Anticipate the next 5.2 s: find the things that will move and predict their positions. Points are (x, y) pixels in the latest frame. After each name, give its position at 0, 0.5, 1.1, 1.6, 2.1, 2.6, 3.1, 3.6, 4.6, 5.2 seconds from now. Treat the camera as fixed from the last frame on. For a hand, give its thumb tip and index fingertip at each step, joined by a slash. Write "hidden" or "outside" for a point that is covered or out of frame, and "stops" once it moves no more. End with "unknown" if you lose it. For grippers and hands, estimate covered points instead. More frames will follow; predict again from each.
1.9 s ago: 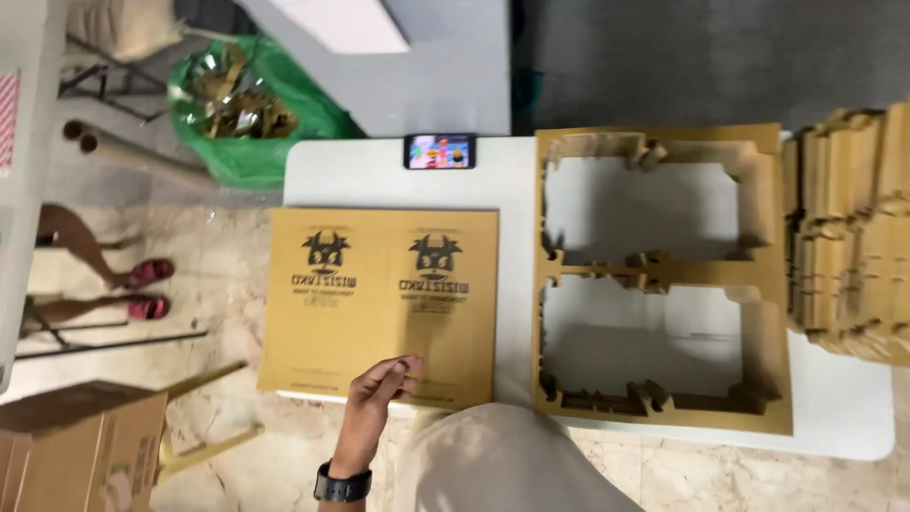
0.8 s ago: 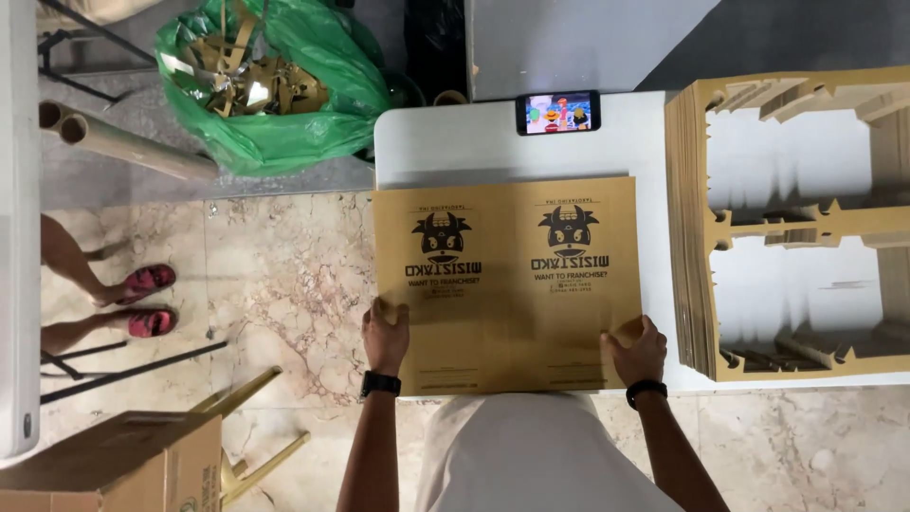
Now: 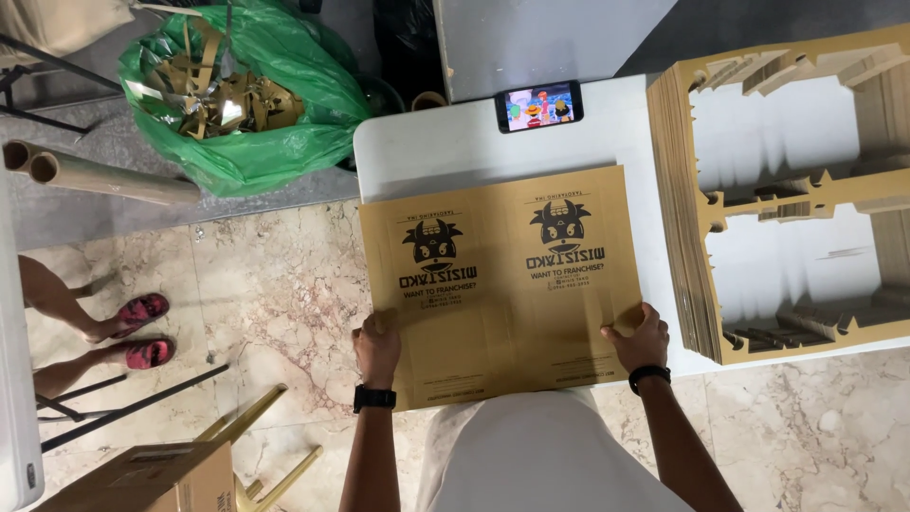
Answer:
left hand: (397, 317)/(386, 313) (390, 327)/(382, 321) (385, 320)/(374, 319) (391, 321)/(383, 306) (386, 322)/(379, 311) (383, 314)/(378, 299) (396, 315)/(378, 303) (376, 303)/(369, 298) (400, 298)/(385, 303) (397, 300)/(388, 309)

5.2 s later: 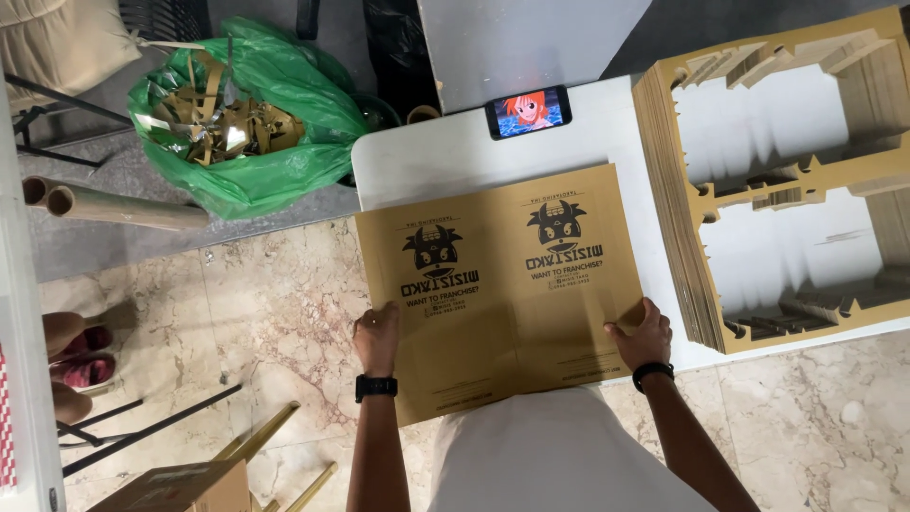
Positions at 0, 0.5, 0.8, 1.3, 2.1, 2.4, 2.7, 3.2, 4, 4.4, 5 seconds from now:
bundle of printed brown die-cut cardboard sheets: (500, 292) (501, 290) (500, 290) (501, 290) (521, 301) (554, 334) (533, 338) (558, 367) (518, 302) (488, 301) (485, 301)
left hand: (402, 308)/(394, 317) (400, 303)/(391, 317) (400, 306)/(388, 315) (402, 305)/(386, 307) (433, 329)/(434, 330) (471, 465)/(466, 456) (441, 476)/(445, 472) (370, 424)/(357, 400) (365, 392)/(356, 394) (374, 311)/(360, 319) (538, 400)/(542, 409)
right hand: (606, 327)/(647, 301) (608, 327)/(648, 301) (607, 326)/(647, 301) (607, 327)/(648, 301) (616, 305)/(654, 289) (666, 238)/(657, 229) (647, 255)/(663, 242) (706, 297)/(699, 274) (670, 256)/(670, 238) (589, 257)/(603, 252) (588, 279)/(606, 273)

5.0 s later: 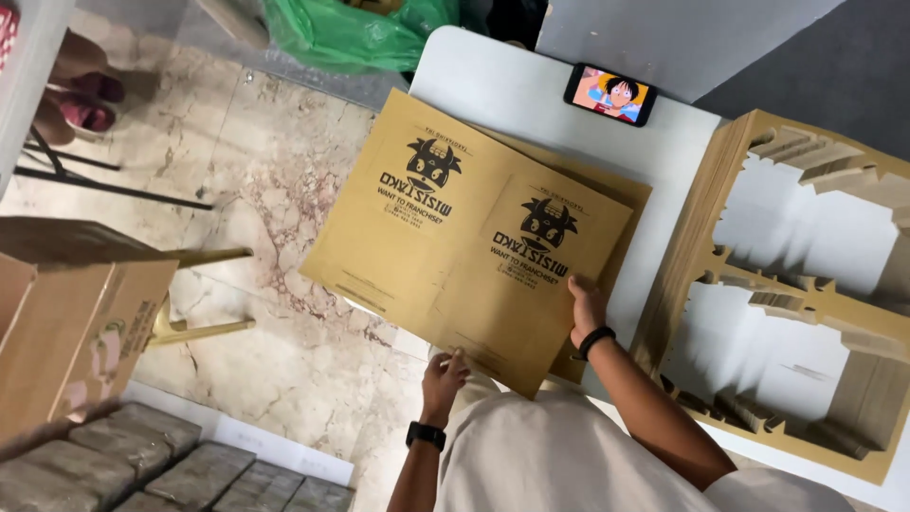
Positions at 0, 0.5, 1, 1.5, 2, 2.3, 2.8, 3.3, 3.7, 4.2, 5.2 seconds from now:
bundle of printed brown die-cut cardboard sheets: (466, 239) (467, 243) (461, 237) (453, 226) (462, 225) (477, 231) (474, 232) (484, 237) (489, 238) (474, 229) (467, 241)
left hand: (459, 349)/(457, 361) (463, 344)/(460, 353) (460, 342)/(461, 361) (457, 354)/(462, 377) (464, 352)/(472, 374) (468, 346)/(473, 369) (513, 372)/(541, 333) (510, 375)/(553, 315) (512, 373)/(556, 312) (513, 369)/(558, 312) (523, 366)/(561, 312)
right hand: (567, 270)/(585, 279) (525, 300)/(527, 299) (464, 353)/(486, 360) (458, 344)/(476, 350) (465, 337)/(481, 344) (505, 318)/(512, 337) (541, 384)/(506, 386) (536, 380)/(509, 392) (538, 379)/(510, 396) (520, 380)/(501, 395) (511, 386)/(514, 396)

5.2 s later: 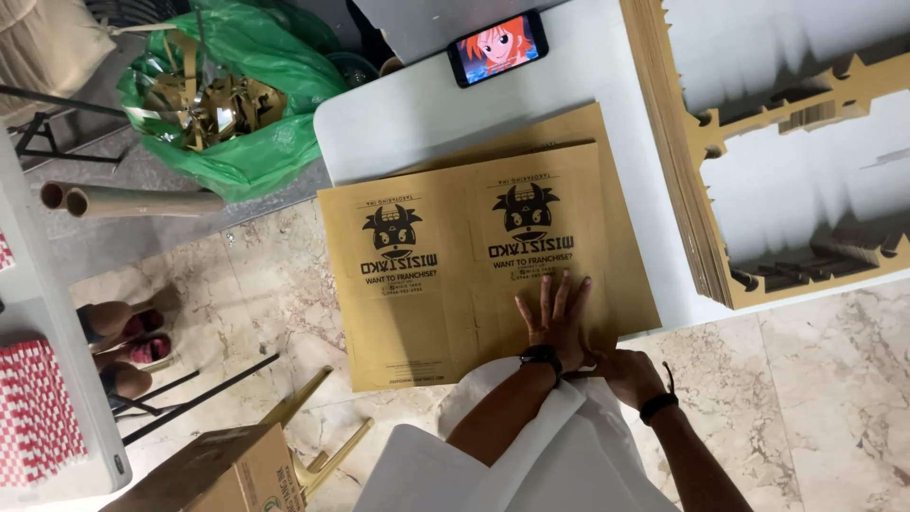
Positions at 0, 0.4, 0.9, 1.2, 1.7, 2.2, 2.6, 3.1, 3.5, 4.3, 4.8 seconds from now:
left hand: (589, 352)/(590, 281) (595, 349)/(588, 284) (582, 335)/(571, 281) (584, 318)/(539, 260) (572, 317)/(536, 253) (574, 312)/(533, 252) (597, 332)/(548, 259) (594, 335)/(550, 258) (573, 323)/(546, 256) (585, 321)/(542, 253) (600, 329)/(545, 255)
right hand: (597, 366)/(607, 371) (598, 364)/(611, 381) (601, 317)/(636, 322) (599, 312)/(615, 315) (606, 311)/(617, 313) (609, 319)/(617, 319) (604, 352)/(619, 345) (608, 352)/(623, 341) (608, 350)/(620, 343) (613, 346)/(615, 337) (602, 349)/(615, 360)

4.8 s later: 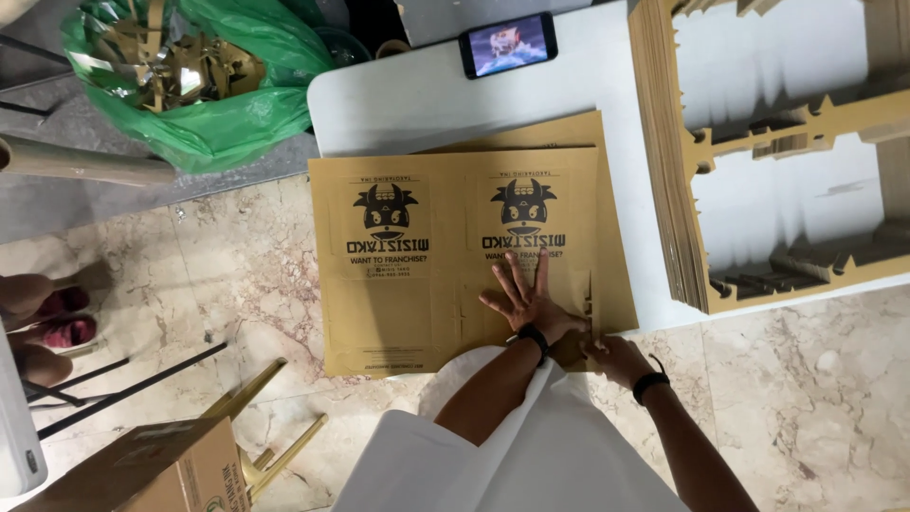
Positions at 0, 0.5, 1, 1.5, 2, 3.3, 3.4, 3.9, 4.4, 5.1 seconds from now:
left hand: (587, 325)/(539, 250) (564, 310)/(539, 250) (552, 325)/(540, 252) (563, 322)/(537, 251) (546, 242)/(514, 201) (558, 216)/(507, 152) (559, 216)/(508, 153) (562, 207)/(509, 157) (560, 237)/(534, 170) (585, 267)/(559, 202)
right hand: (582, 346)/(592, 357) (568, 352)/(579, 348) (579, 353)/(583, 358) (588, 253)/(606, 245) (558, 197)/(585, 201) (576, 219)/(589, 224) (579, 219)/(591, 221) (556, 183)/(577, 181) (560, 195)/(580, 176) (594, 187)/(571, 214)

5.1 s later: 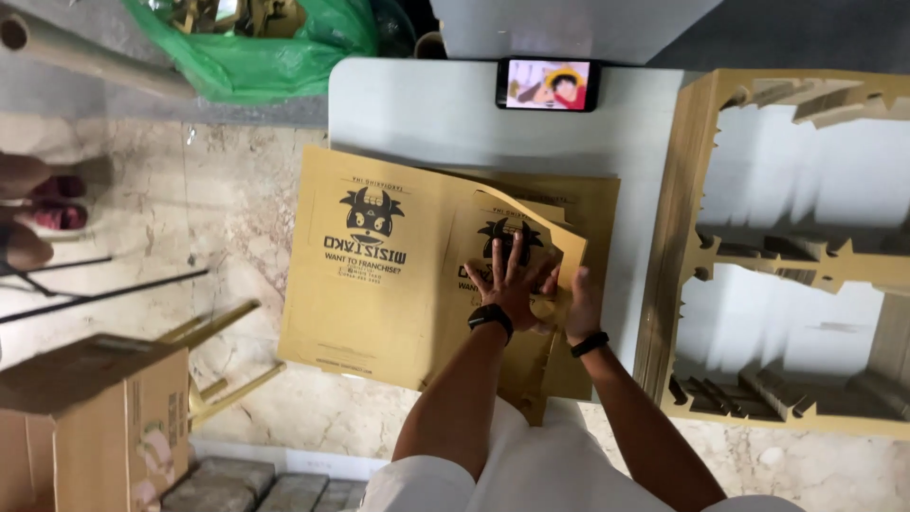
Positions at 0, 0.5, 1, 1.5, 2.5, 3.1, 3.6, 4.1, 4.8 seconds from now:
bundle of printed brown die-cut cardboard sheets: (429, 282) (427, 268) (429, 265) (430, 259) (426, 276) (404, 279) (415, 280) (413, 270) (408, 302)
left hand: (550, 331)/(546, 258) (544, 324)/(546, 249) (551, 327)/(546, 248) (540, 311)/(540, 255) (529, 292)/(545, 256) (470, 205)/(465, 177) (459, 214)/(460, 194) (431, 267)/(427, 251) (401, 305)/(398, 306)
right hand: (582, 259)/(554, 274) (570, 252)/(562, 278) (592, 256)/(551, 266) (583, 253)/(576, 285) (552, 258)/(543, 257) (498, 290)/(507, 285) (461, 270)/(465, 293) (433, 284)/(449, 312) (435, 279)/(444, 301)

